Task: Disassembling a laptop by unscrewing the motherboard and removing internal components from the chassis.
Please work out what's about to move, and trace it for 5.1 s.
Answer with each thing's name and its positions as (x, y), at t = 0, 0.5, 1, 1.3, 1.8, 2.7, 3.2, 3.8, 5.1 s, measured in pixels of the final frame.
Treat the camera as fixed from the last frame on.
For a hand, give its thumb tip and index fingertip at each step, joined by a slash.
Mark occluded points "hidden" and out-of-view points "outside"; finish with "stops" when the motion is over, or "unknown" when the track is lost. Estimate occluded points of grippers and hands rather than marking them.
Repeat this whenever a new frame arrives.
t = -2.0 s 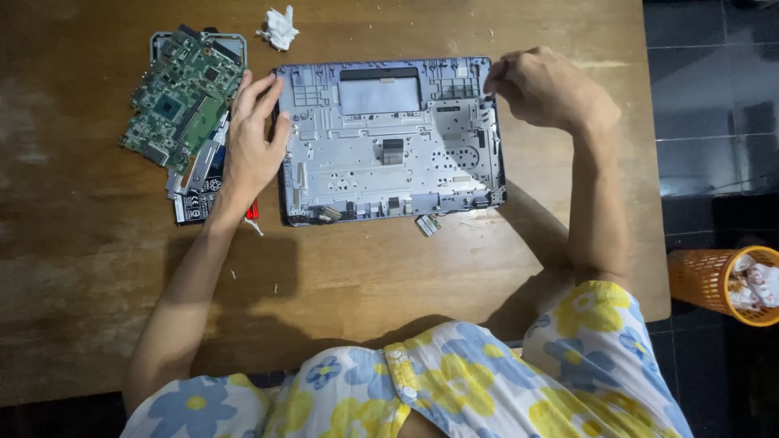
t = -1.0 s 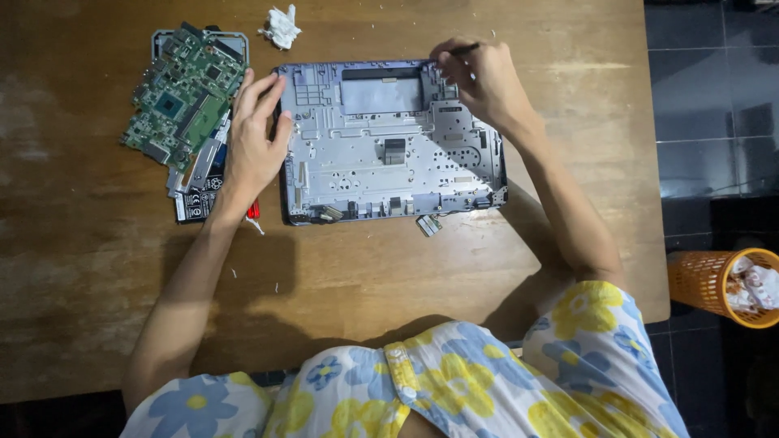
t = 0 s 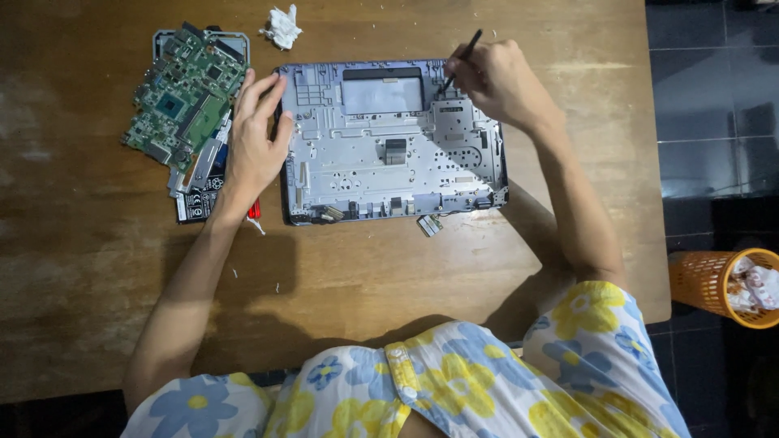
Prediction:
thin black brush: (459, 64) (511, 48) (515, 55) (514, 58) (529, 84) (532, 98) (499, 102) (469, 93) (460, 106)
left hand: (288, 112)/(282, 78) (287, 110)/(282, 75) (287, 109)/(282, 76) (287, 111)/(283, 76) (288, 111)/(282, 78) (321, 140)/(324, 106) (413, 225)/(426, 195) (403, 223)/(425, 197) (401, 223)/(424, 196)
right hand: (453, 63)/(450, 80) (507, 47)/(496, 64) (510, 56)/(505, 76) (505, 61)/(501, 79) (520, 80)/(511, 100) (518, 100)/(508, 115) (491, 97)/(483, 111) (468, 96)/(455, 97) (454, 106)/(446, 119)

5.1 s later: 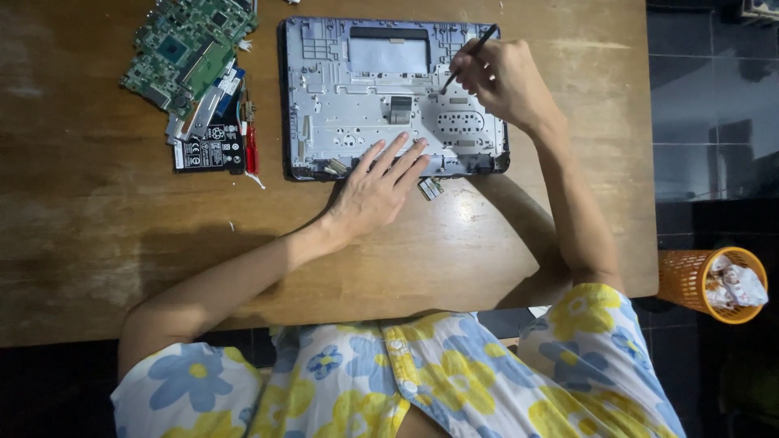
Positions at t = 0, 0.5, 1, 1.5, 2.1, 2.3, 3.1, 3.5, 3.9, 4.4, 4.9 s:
thin black brush: (469, 58) (469, 63) (489, 61) (509, 46) (521, 46) (521, 49) (533, 93) (529, 117) (540, 80) (513, 103) (479, 102)
right hand: (463, 58)/(454, 72) (461, 67)/(457, 76) (481, 67)/(479, 75) (508, 45)/(501, 68) (515, 48)/(514, 70) (522, 45)/(523, 65) (532, 94)/(517, 104) (522, 122)/(514, 139) (528, 85)/(515, 96) (506, 106)/(499, 118) (469, 105)/(459, 110)

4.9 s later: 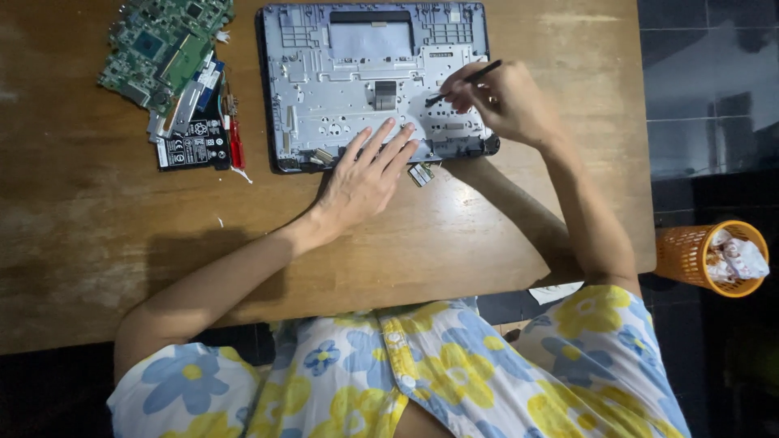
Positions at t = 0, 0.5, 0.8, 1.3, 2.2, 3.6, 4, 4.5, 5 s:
thin black brush: (464, 83) (460, 80) (441, 78) (430, 72) (395, 35) (313, 27) (301, 32) (283, 38) (284, 47)
right hand: (454, 86)/(444, 92) (444, 90)/(437, 98) (428, 82)/(425, 94) (421, 73)/(416, 88) (392, 44)/(387, 56) (305, 33)/(303, 46) (287, 36)/(292, 55) (276, 48)/(276, 58) (280, 57)/(283, 69)

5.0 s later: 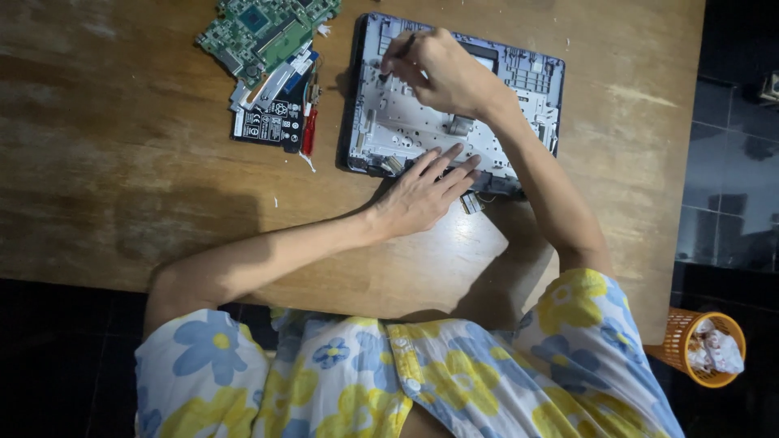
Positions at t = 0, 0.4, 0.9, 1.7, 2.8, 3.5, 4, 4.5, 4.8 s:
thin black brush: (397, 56) (383, 55) (378, 79) (375, 90) (378, 103) (407, 118) (403, 124) (390, 125) (389, 128)
left hand: (447, 193)/(477, 174) (448, 193)/(477, 174) (448, 193)/(476, 172) (449, 198)/(479, 172) (444, 196)/(478, 170) (405, 193)/(413, 188) (392, 177)/(382, 158) (359, 180)/(355, 184) (362, 179)/(359, 182)
right hand: (392, 64)/(388, 75) (376, 62)/(368, 70) (364, 93)/(379, 108) (362, 98)/(364, 112) (368, 109)/(371, 124) (396, 125)/(396, 136) (390, 133)/(394, 143) (374, 137)/(378, 146) (372, 143)/(378, 147)

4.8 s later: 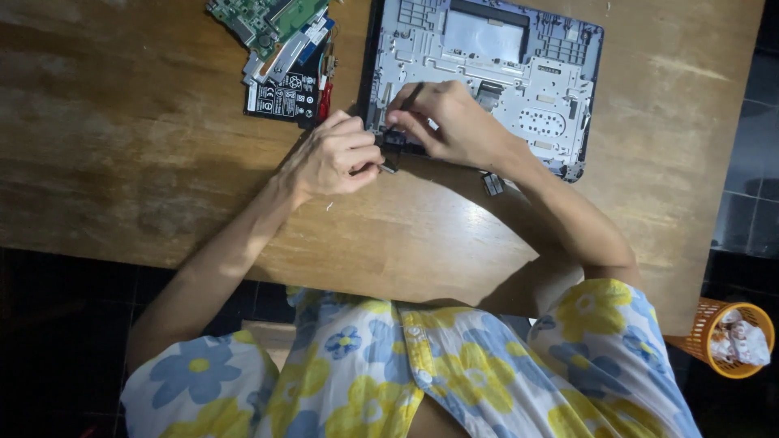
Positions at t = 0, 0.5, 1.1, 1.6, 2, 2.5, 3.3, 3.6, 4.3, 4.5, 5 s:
thin black brush: (407, 105) (413, 109) (426, 113) (437, 119) (430, 97) (416, 90) (440, 34) (447, 44) (477, 73) (472, 79) (486, 80)
left hand: (377, 159)/(374, 162) (378, 157)/(376, 161) (381, 155)/(371, 165) (378, 151)/(377, 158) (378, 151)/(378, 158) (380, 150)/(379, 155) (384, 149)/(384, 149) stops
right hand: (389, 120)/(395, 126) (398, 123)/(407, 133) (413, 121)/(421, 132) (426, 126)/(429, 133) (424, 105)/(445, 124) (407, 95)/(403, 103) (430, 38)/(418, 59) (450, 46)/(432, 52) (462, 81)/(458, 91) (458, 90)/(456, 101) (472, 87)/(468, 97)

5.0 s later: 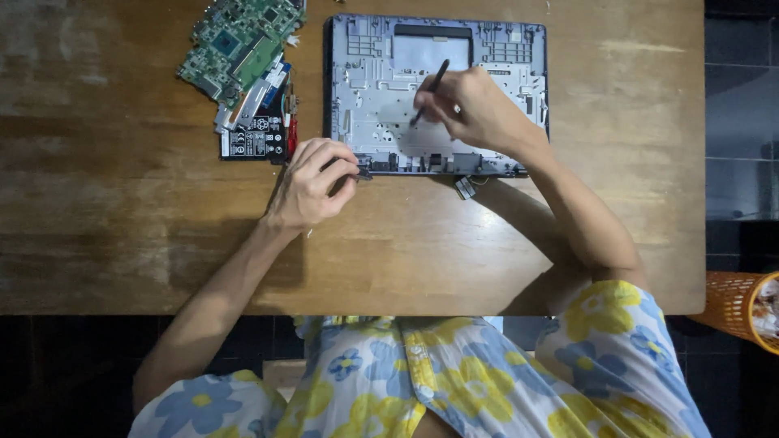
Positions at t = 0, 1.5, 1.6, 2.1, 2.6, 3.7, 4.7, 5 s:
thin black brush: (430, 92) (413, 92) (411, 93) (398, 97) (397, 95) (410, 103) (443, 131) (431, 140)
right hand: (418, 102)/(418, 111) (406, 97)/(409, 108) (401, 97)/(400, 108) (388, 104)/(390, 112) (392, 110)/(413, 128) (403, 109)/(395, 117) (426, 139)/(425, 148) (413, 145)/(418, 153)

